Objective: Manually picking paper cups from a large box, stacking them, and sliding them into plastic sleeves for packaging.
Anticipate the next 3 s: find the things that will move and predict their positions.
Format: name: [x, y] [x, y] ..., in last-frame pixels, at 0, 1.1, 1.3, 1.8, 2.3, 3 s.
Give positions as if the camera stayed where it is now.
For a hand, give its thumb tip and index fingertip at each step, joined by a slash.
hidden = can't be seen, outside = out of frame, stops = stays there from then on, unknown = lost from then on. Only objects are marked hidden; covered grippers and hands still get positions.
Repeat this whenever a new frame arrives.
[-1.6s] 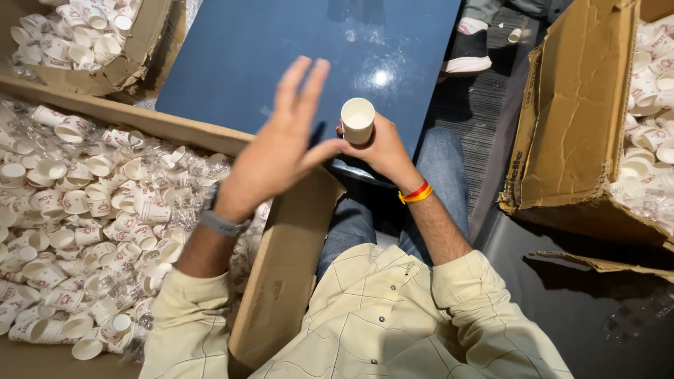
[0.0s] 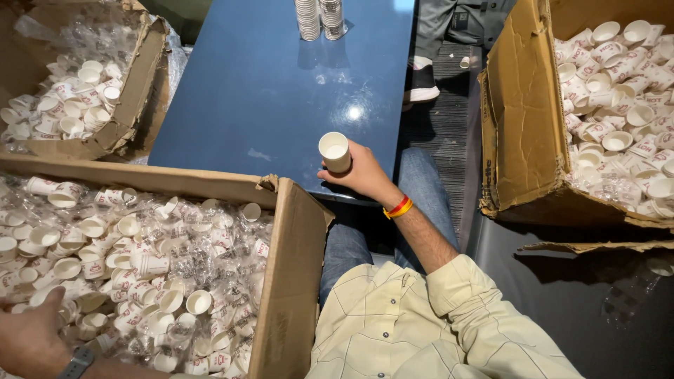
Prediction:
tall stack of paper cups: [336, 155] [315, 158] stops
white paper cup with red logo: hidden [300, 177] [318, 189] [324, 189] [315, 213] [339, 148]
white paper cup with red logo: hidden [283, 200] [297, 207] [297, 202] [304, 222] [292, 189]
left hand: [43, 293]/[6, 298] [295, 194]/[306, 164] [314, 209]/[321, 177] [321, 215]/[300, 167] [332, 230]/[331, 210] [301, 195]/[294, 164]
right hand: [319, 177]/[326, 157] [307, 205]/[315, 170] [324, 193]/[324, 158] [332, 204]/[322, 173] [329, 219]/[308, 196] [331, 168]/[350, 139]

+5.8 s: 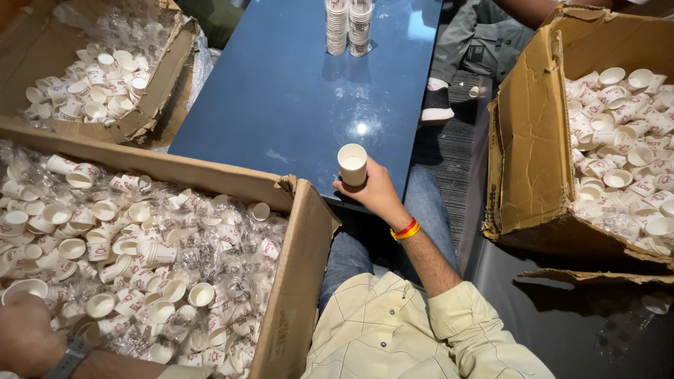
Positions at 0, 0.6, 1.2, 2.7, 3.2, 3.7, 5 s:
white paper cup with red logo: [25, 293] [401, 317] hidden [413, 263] [405, 267] hidden hidden
left hand: [17, 276]/[21, 267] [396, 305]/[392, 296] [385, 254]/[397, 254] [400, 274]/[391, 275] [392, 275]/[406, 269] [407, 112]/[394, 111] [381, 153]/[373, 137]
right hand: [335, 184]/[345, 164] [336, 187]/[360, 142] [400, 260]/[391, 259] [425, 260]/[395, 247] [416, 268]/[396, 250] [397, 268]/[392, 253] [404, 264]/[393, 252]

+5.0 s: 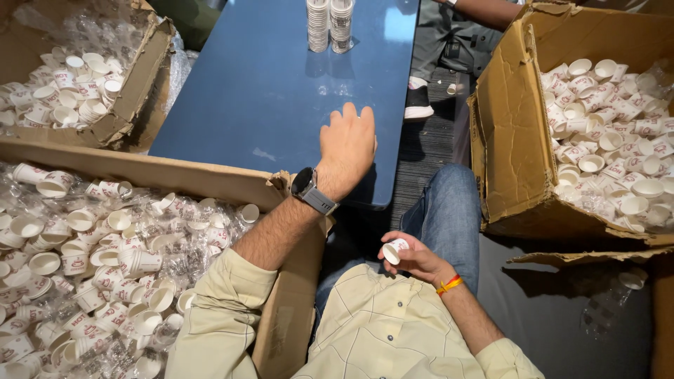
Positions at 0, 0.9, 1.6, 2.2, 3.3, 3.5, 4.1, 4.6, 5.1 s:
white paper cup with red logo: [395, 251] [361, 123] [357, 126] [351, 124] hidden hidden hidden hidden hidden
white paper cup with red logo: hidden hidden hidden hidden hidden hidden [79, 263] [169, 220] [260, 210]
left hand: [372, 142]/[362, 126] [423, 205]/[422, 200] [417, 203]/[423, 193] [406, 219]/[411, 211] [147, 254]/[112, 260] [148, 261]/[122, 258] [83, 273]/[72, 257] [168, 225]/[162, 196] [255, 194]/[270, 199]
right hand: [398, 253]/[386, 242] [341, 137]/[364, 129] [335, 137]/[353, 132] [334, 151]/[362, 100] [328, 166]/[339, 146] [327, 168]/[338, 151] [326, 165]/[337, 146] [326, 165]/[337, 144] [355, 185]/[389, 135]

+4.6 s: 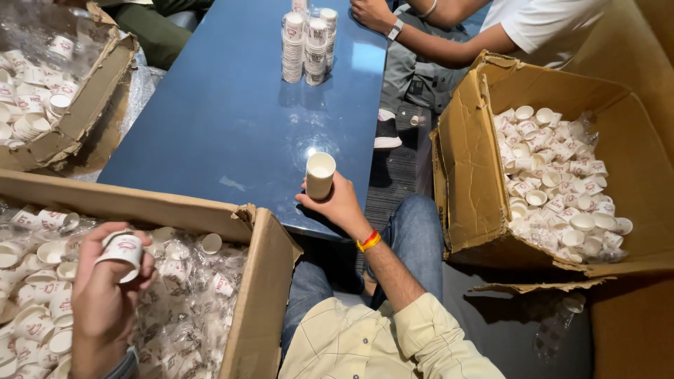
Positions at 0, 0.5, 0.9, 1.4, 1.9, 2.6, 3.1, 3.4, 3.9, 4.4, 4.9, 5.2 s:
white paper cup with red logo: [121, 255] [226, 248] [313, 208] [304, 163] [299, 165] hidden hidden hidden hidden hidden hidden hidden
clear plastic sleeve: hidden hidden hidden hidden hidden [98, 275] outside [298, 228] [459, 203] [447, 292] [426, 266] [410, 267]
left hand: [120, 261]/[114, 229] [222, 231]/[237, 236] [283, 213]/[312, 205] [36, 287]/outside [29, 319]/[25, 322] [101, 295]/[78, 281] [7, 288]/[0, 286] [295, 259]/[294, 250] [453, 270]/[433, 231] [462, 315]/[453, 284] [430, 252]/[425, 245] [424, 251]/[423, 245]
right hand: [297, 198]/[308, 177] [326, 223]/[361, 178] [319, 227]/[317, 215] [307, 182]/[314, 168] [301, 184]/[308, 173] [360, 205]/[369, 182] [396, 246]/[404, 231] [355, 283]/[371, 230] [494, 279]/[491, 278] [457, 290]/[453, 284] [453, 282]/[481, 266] [405, 290]/[423, 262]

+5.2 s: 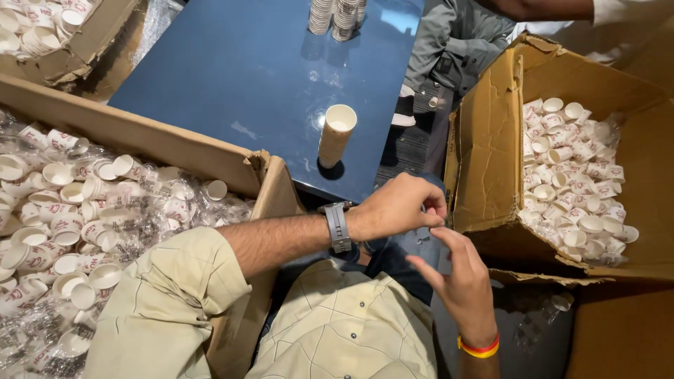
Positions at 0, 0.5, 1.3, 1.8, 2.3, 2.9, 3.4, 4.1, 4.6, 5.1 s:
tall stack of paper cups: [336, 136] [336, 136] [342, 133] [341, 134] [363, 134] [484, 176] [472, 188] [483, 190] [504, 201] [507, 208]
clear plastic sleeve: [421, 236] [392, 246] [355, 253] [355, 259] [351, 259] [398, 204] [404, 191] [406, 193] [420, 222] [425, 244]
left hand: [438, 222]/[438, 216] [416, 217]/[417, 215] [363, 244]/[372, 232] [357, 254]/[355, 246] [351, 248]/[354, 244] [405, 182]/[412, 168] [408, 167]/[420, 150] [438, 175]/[441, 159] [425, 207]/[443, 201] [438, 225]/[455, 221]
right hand: [414, 257]/[438, 232] [411, 253]/[416, 233] [336, 171]/[354, 118] [376, 168]/[394, 129] [341, 166]/[352, 135] [430, 189]/[460, 158] [425, 198]/[452, 168] [442, 196]/[463, 171] [456, 215]/[477, 184] [462, 234]/[477, 192]

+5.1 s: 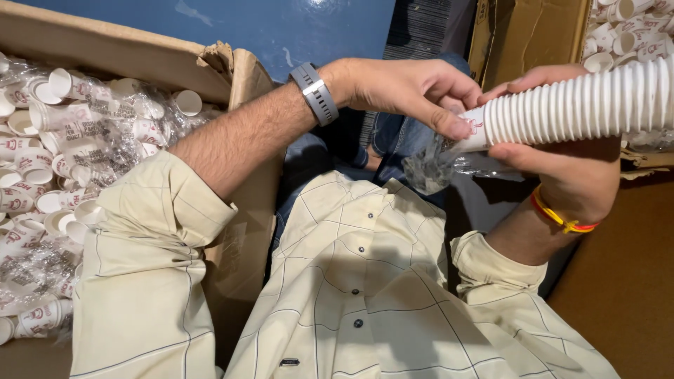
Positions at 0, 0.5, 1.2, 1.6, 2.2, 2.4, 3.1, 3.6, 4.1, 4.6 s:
tall stack of paper cups: [569, 107] [560, 102] [518, 91] [471, 105] [418, 139] [432, 126] [424, 110] [438, 105] [444, 90] [452, 85]
clear plastic sleeve: [442, 163] [439, 168] [434, 149] [418, 157] [410, 143] [423, 130] [428, 107] [438, 105] [449, 87] [458, 83]
left hand: [462, 139]/[484, 129] [470, 147]/[513, 115] [480, 126]/[519, 83] [485, 111]/[532, 45] [486, 99]/[508, 49] [484, 67]/[497, 47] [474, 129]/[483, 101] [464, 137]/[483, 71] [470, 117]/[487, 80] [457, 113]/[475, 52]
right hand: [495, 149]/[524, 87] [487, 164]/[510, 65] [512, 131]/[588, 24] [503, 126]/[523, 50] [438, 142]/[471, 89] [459, 113]/[481, 84] [428, 129]/[459, 112] [487, 95]/[494, 75] [504, 90]/[505, 81] [501, 79]/[523, 70]

